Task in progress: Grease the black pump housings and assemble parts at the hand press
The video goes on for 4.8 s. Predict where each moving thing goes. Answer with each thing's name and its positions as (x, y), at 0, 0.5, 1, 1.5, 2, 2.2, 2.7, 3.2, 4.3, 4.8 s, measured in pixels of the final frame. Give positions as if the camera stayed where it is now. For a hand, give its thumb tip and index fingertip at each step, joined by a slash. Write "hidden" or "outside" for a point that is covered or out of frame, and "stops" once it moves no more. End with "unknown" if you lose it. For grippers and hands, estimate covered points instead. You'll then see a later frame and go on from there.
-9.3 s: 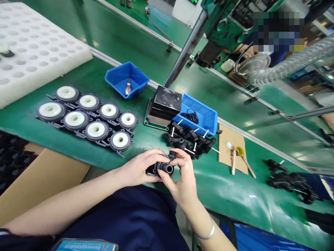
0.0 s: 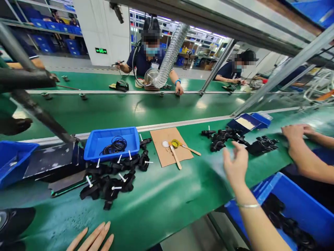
black pump housing with white rotor: (11, 222) (11, 222) (54, 247) (79, 228) (78, 234) (73, 235) (65, 244) (62, 247) (67, 141) (69, 142)
black pump cover with white shaft: (144, 161) (148, 161) (156, 158) (92, 194) (69, 219) (68, 229) (78, 224) (79, 227) (60, 132) (63, 134)
right hand: (225, 149)/(230, 143) (146, 166)/(142, 158) (140, 169)/(143, 166) (57, 202)/(58, 203) outside/(25, 235) outside outside/(37, 246) outside/(40, 247) unknown

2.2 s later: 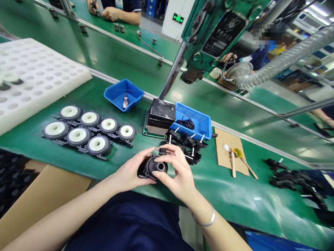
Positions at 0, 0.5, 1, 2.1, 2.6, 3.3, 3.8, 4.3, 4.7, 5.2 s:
black pump housing with white rotor: (148, 168) (146, 170) (144, 171) (171, 100) (172, 101) (171, 102) (172, 101) (171, 100) (173, 99) (163, 113)
black pump cover with white shaft: (159, 165) (157, 165) (156, 167) (177, 91) (178, 93) (178, 94) (179, 93) (178, 93) (180, 92) (174, 107)
left hand: (154, 181)/(154, 149) (154, 180)/(157, 154) (152, 179)/(157, 163) (180, 108)/(174, 89) (181, 108)/(174, 90) (178, 110)/(172, 92) (176, 111)/(172, 91) (174, 111)/(171, 92) (178, 109)/(173, 91) (166, 128)/(169, 103)

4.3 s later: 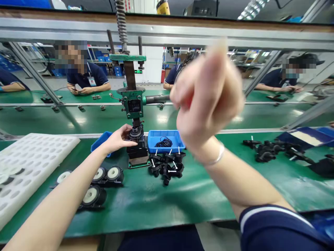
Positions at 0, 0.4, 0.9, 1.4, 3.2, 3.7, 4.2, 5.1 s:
black pump housing with white rotor: (134, 137) (135, 136) (128, 151) (128, 204) (304, 184) outside (315, 160) hidden
black pump cover with white shaft: (136, 132) (136, 131) (132, 145) (126, 195) (310, 178) outside (314, 155) hidden
black pump housing with white rotor: (114, 175) (114, 175) (114, 175) (114, 175) hidden hidden hidden (136, 182)
press lever with red knob: (168, 98) (170, 101) (155, 58) stops
left hand: (137, 144)/(133, 132) (139, 141)/(134, 131) (134, 158)/(130, 142) (137, 209)/(133, 192) unknown
right hand: (181, 83)/(161, 85) (214, 55)/(180, 103) (206, 65)/(207, 45) (178, 166)/(173, 162) (300, 177)/(308, 177) (326, 167)/outside (268, 157)/(270, 152) (180, 174)/(184, 162)

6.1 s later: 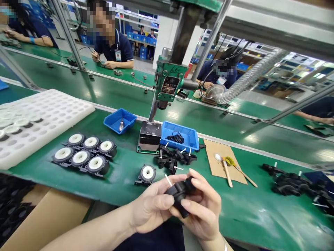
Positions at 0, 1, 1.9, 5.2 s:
black pump housing with white rotor: (148, 174) (145, 173) (136, 172) (150, 118)
black pump cover with white shaft: (180, 192) (146, 157) (141, 164) (151, 111)
left hand: (175, 205)/(190, 180) (149, 184)/(147, 159) (148, 183)/(149, 164) (155, 128)/(157, 112)
right hand: (178, 204)/(183, 203) (150, 162)/(150, 159) (146, 175)/(151, 168) unknown

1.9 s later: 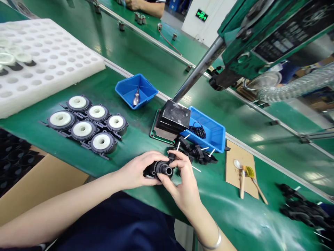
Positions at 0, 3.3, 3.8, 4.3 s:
black pump housing with white rotor: (152, 170) (195, 102) (200, 111) (160, 197)
black pump cover with white shaft: (164, 167) (206, 90) (222, 103) (173, 203)
left hand: (160, 181)/(167, 160) (194, 119)/(199, 93) (193, 129)/(192, 103) (156, 194)/(164, 179)

